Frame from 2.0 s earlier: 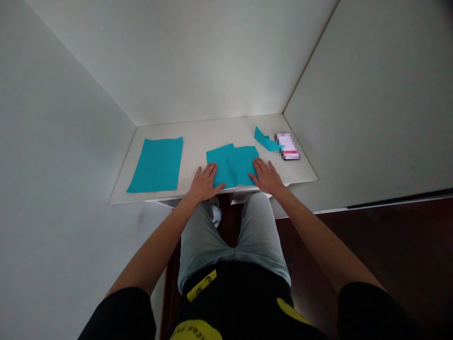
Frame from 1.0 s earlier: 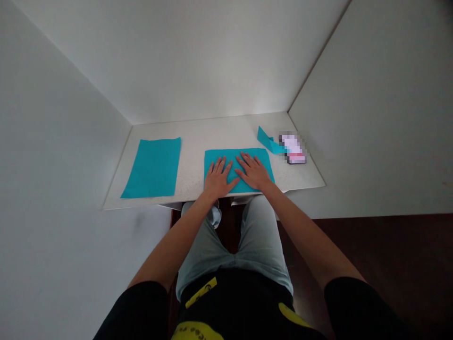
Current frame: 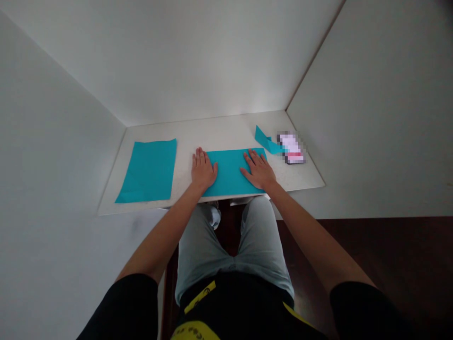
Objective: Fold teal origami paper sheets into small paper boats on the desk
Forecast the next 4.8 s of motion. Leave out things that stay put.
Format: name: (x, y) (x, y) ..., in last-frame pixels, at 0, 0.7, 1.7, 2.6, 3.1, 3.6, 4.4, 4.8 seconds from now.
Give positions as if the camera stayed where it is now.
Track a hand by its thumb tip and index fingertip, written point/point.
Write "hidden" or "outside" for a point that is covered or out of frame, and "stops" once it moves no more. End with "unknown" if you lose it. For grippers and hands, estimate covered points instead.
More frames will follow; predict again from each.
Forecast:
teal paper sheet: (234, 172) (234, 172) (233, 183) (162, 172) (153, 176) (146, 174) stops
creased teal origami paper: (268, 144) (268, 144) (268, 144) (268, 143) (269, 141) (249, 151) (225, 172) (228, 173)
left hand: (219, 164)/(209, 151) (219, 181)/(213, 165) (192, 180)/(196, 186) (141, 193)/(139, 194) (143, 197)/(130, 197) (143, 197)/(105, 197) (216, 172)/(215, 162) (219, 177)/(219, 164)
right hand: (241, 168)/(244, 153) (244, 166)/(245, 151) (281, 184)/(273, 174) (269, 148)/(274, 145) (269, 144)/(276, 134) (251, 153)/(254, 154) (232, 177)/(229, 177) (237, 176)/(233, 174)

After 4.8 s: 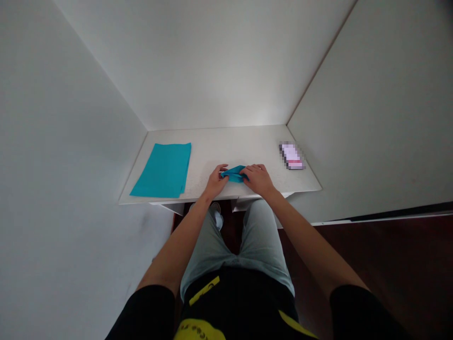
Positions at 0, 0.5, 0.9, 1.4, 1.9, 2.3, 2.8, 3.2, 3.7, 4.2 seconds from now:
creased teal origami paper: (236, 174) (238, 173) (240, 174) (240, 174) (240, 173) (244, 173) stops
left hand: (227, 177)/(228, 166) (228, 174)/(228, 168) (228, 175)/(232, 174) (229, 178)/(233, 172) (231, 180)/(233, 172) (240, 177)/(237, 173) (241, 180)/(240, 173) (242, 191)/(244, 173) (243, 186)/(245, 173) (239, 186)/(241, 174)
right hand: (243, 177)/(240, 176) (247, 177)/(241, 176) (243, 182)/(240, 178) (255, 174)/(250, 169) (251, 165)/(251, 167) (254, 167)/(252, 168) (252, 176)/(254, 174) (244, 185)/(248, 183) (241, 181)/(241, 180) (246, 178)/(245, 179)

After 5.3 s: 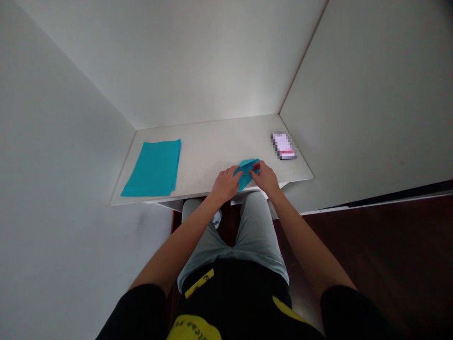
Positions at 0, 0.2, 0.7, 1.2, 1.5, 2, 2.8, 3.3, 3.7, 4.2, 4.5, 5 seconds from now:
creased teal origami paper: (246, 173) (245, 173) (248, 173) (247, 173) (247, 172) (247, 169) (241, 163) (231, 171) (234, 170) (240, 167) (233, 166) (219, 170)
left hand: (236, 184)/(243, 173) (237, 179)/(241, 169) (244, 173)/(241, 164) (245, 175)/(241, 165) (243, 173)/(241, 166) (241, 171)/(239, 165) (225, 160)/(224, 164) (217, 167)/(222, 172) (219, 171)/(222, 172) (223, 162)/(221, 169) (215, 163)/(214, 169) (201, 164)/(204, 169)
right hand: (251, 171)/(252, 167) (252, 171)/(250, 167) (250, 173)/(247, 166) (249, 165)/(248, 162) (254, 163)/(258, 163) (259, 160)/(261, 158) (249, 166)/(264, 149) (244, 168)/(239, 166) (242, 162)/(238, 163) (240, 166)/(235, 164) (238, 170)/(237, 163) (235, 168)/(235, 162)

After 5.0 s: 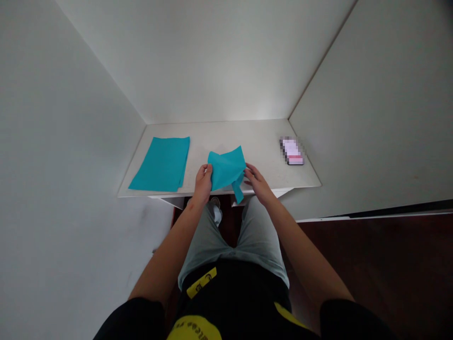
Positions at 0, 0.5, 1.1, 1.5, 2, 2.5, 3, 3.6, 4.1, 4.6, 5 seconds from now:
creased teal origami paper: (228, 170) (229, 163) (232, 166) (232, 167) (234, 168) (234, 169) (234, 169) (234, 169) (233, 168) (235, 176) (181, 151)
left hand: (210, 162)/(212, 168) (217, 167)/(219, 173) (199, 166)/(200, 169) (240, 172)/(240, 161) (246, 179)/(239, 164) (238, 162)/(238, 151) (223, 163)/(216, 151) (223, 163)/(215, 151) (225, 184)/(221, 166) (208, 193)/(216, 187) (135, 137)/(138, 145)
right hand: (244, 169)/(243, 163) (237, 175)/(235, 166) (258, 169)/(257, 159) (255, 170)/(256, 160) (234, 162)/(233, 153) (241, 163)/(241, 152) (243, 162)/(243, 151) (244, 169)/(246, 157) (248, 170)/(253, 157) (264, 165)/(266, 157) (270, 165)/(270, 159)

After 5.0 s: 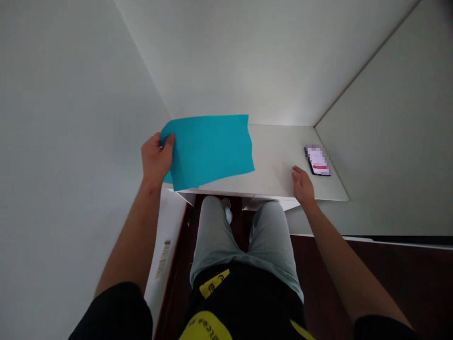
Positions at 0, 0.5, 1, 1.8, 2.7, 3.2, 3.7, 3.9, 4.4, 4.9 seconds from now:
creased teal origami paper: (210, 149) (182, 159) (186, 160) (240, 165) (252, 180) (250, 173) stops
left hand: (173, 133)/(172, 140) (192, 177)/(199, 171) (197, 185)/(198, 173) (211, 144)/(213, 150) (245, 217)/(240, 206) (253, 193)/(253, 181) (244, 185)/(246, 173) (246, 184)/(248, 168) (242, 178)/(232, 161) (242, 180)/(233, 161)
right hand: (294, 172)/(292, 167) (291, 173)/(291, 168) (289, 174)/(290, 168) (288, 174)/(291, 167) (270, 197)/(262, 189) (269, 179)/(274, 166) (237, 180)/(238, 164) (235, 177)/(237, 162) (258, 174)/(261, 162) (241, 173)/(241, 162)

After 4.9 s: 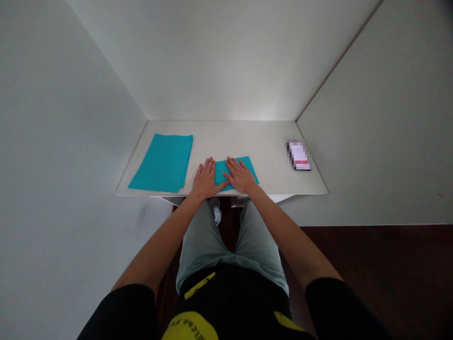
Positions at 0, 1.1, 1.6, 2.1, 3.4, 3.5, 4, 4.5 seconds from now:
creased teal origami paper: (232, 174) (228, 174) (233, 174) (237, 177) (236, 172) (236, 173) (237, 173) (238, 185)
left hand: (225, 180)/(215, 160) (218, 171)/(212, 159) (227, 182)/(232, 172) (228, 182)/(233, 177) (231, 182)/(233, 173) (231, 182)/(233, 174) (227, 176)/(232, 173) (231, 173)/(228, 175)
right hand: (224, 173)/(224, 161) (237, 170)/(238, 157) (238, 179)/(238, 165) (244, 198)/(240, 189) (230, 202)/(233, 182) (230, 202)/(233, 182) (244, 207)/(245, 190) (243, 174)/(247, 160)

